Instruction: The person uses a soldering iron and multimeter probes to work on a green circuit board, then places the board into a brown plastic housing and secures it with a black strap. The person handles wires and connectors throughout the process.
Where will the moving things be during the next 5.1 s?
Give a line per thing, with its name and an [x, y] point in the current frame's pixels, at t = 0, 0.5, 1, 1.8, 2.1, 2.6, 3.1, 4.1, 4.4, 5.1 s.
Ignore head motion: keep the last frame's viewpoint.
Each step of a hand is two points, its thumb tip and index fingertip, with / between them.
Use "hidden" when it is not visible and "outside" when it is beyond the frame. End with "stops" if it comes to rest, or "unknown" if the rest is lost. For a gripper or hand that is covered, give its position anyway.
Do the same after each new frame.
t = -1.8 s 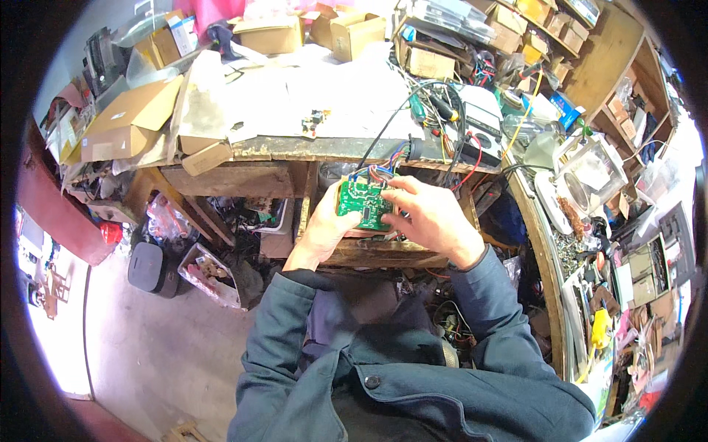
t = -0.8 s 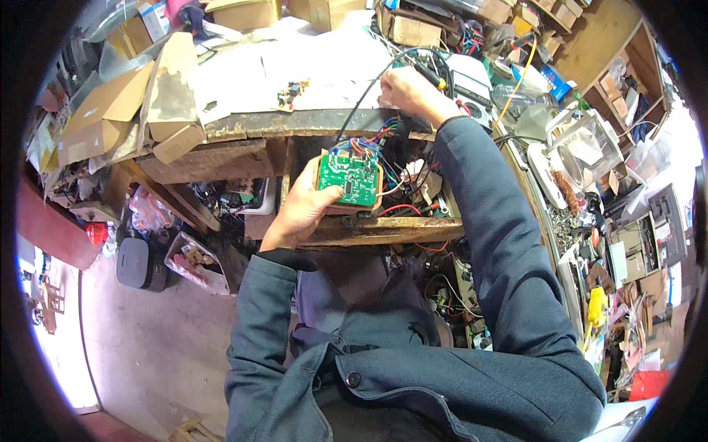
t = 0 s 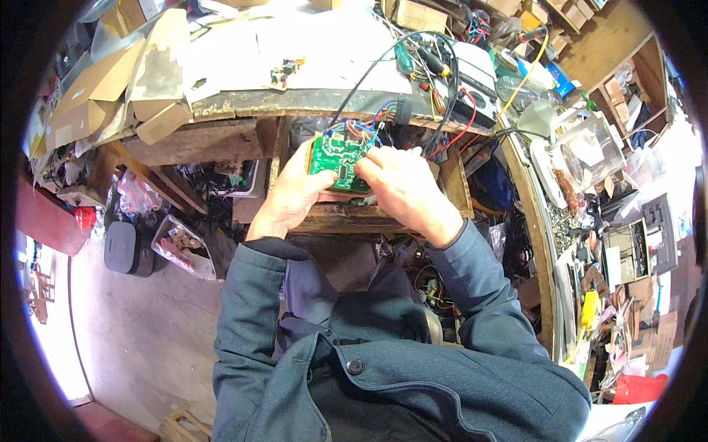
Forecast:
right hand: [371, 180]/[370, 176] [363, 185]/[364, 177] [360, 183]/[360, 174] [355, 178]/[365, 172] [360, 177]/[364, 168] [363, 179]/[364, 171] [356, 181]/[358, 172] [374, 81]/[376, 83] [386, 85]/[391, 82] [340, 157]/[338, 146]

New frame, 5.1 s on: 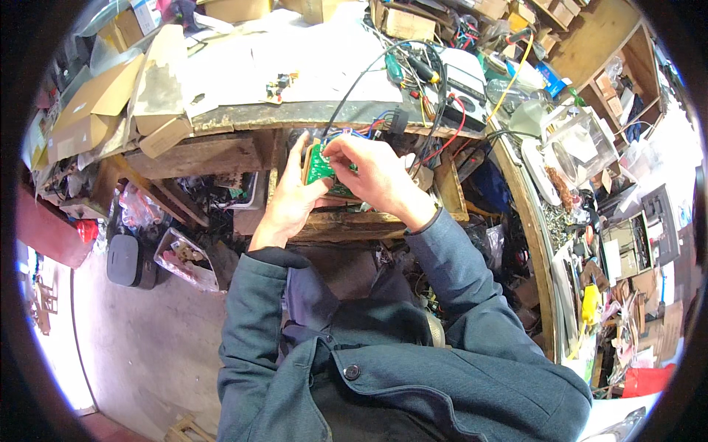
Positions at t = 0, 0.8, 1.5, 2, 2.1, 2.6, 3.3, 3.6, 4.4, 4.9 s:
left hand: [331, 179]/[321, 140] [340, 197]/[332, 151] [345, 196]/[335, 149] [341, 193]/[332, 150] stops
right hand: [334, 166]/[332, 155] [331, 181]/[329, 164] [332, 184]/[334, 178] [332, 188]/[330, 174] [332, 188]/[330, 175] [328, 186]/[328, 173] [330, 186]/[330, 176] [328, 184]/[329, 174] [333, 187]/[330, 175] [336, 175]/[338, 168]

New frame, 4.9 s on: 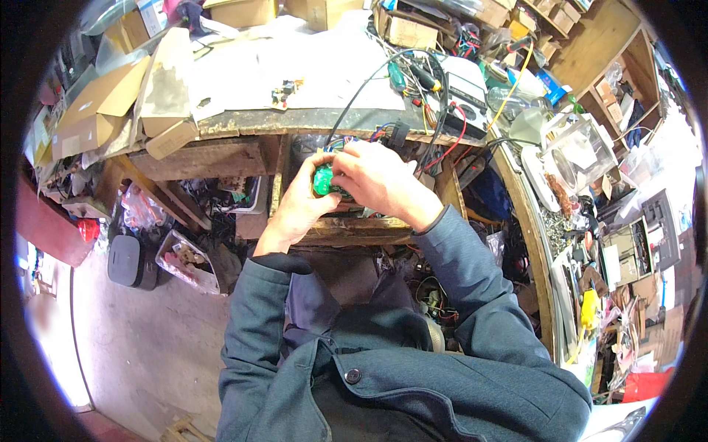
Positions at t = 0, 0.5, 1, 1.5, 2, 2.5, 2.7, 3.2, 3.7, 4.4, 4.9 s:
green circuit board in brown housing with wires: [330, 180] [327, 182] [323, 185] [344, 179] stops
blue-handled screwdriver: hidden hidden hidden hidden hidden hidden hidden hidden [409, 165] [383, 178] [365, 175]
right hand: [340, 180]/[343, 174] [335, 192]/[336, 178] [330, 188]/[333, 179] [417, 153]/[421, 149] [408, 170]/[402, 166] [382, 170]/[383, 170] [381, 173]/[382, 173] [377, 170]/[379, 162] [407, 167]/[410, 156] [379, 184]/[379, 171] [354, 189]/[349, 150]

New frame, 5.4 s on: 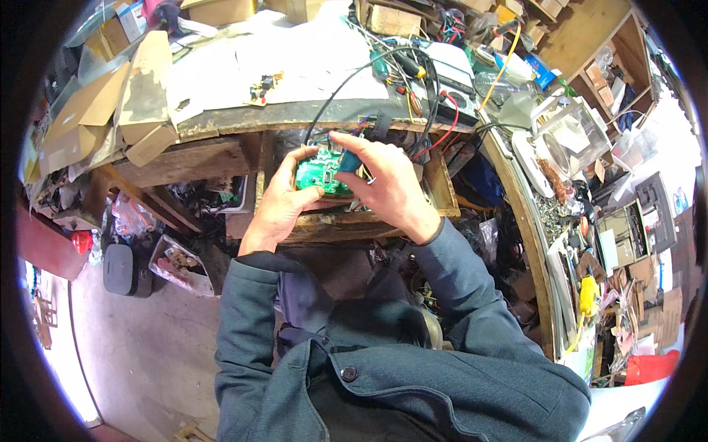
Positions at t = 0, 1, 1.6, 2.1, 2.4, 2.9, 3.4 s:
green circuit board in brown housing with wires: [325, 173] [320, 179] [319, 181] [311, 182] stops
blue-handled screwdriver: [350, 162] [332, 157] hidden hidden hidden hidden hidden
right hand: [343, 175]/[335, 136] [322, 170]/[330, 143] [329, 187]/[319, 181] [314, 182]/[321, 169] [313, 178]/[321, 163] [314, 178]/[317, 162] [317, 180]/[312, 158]

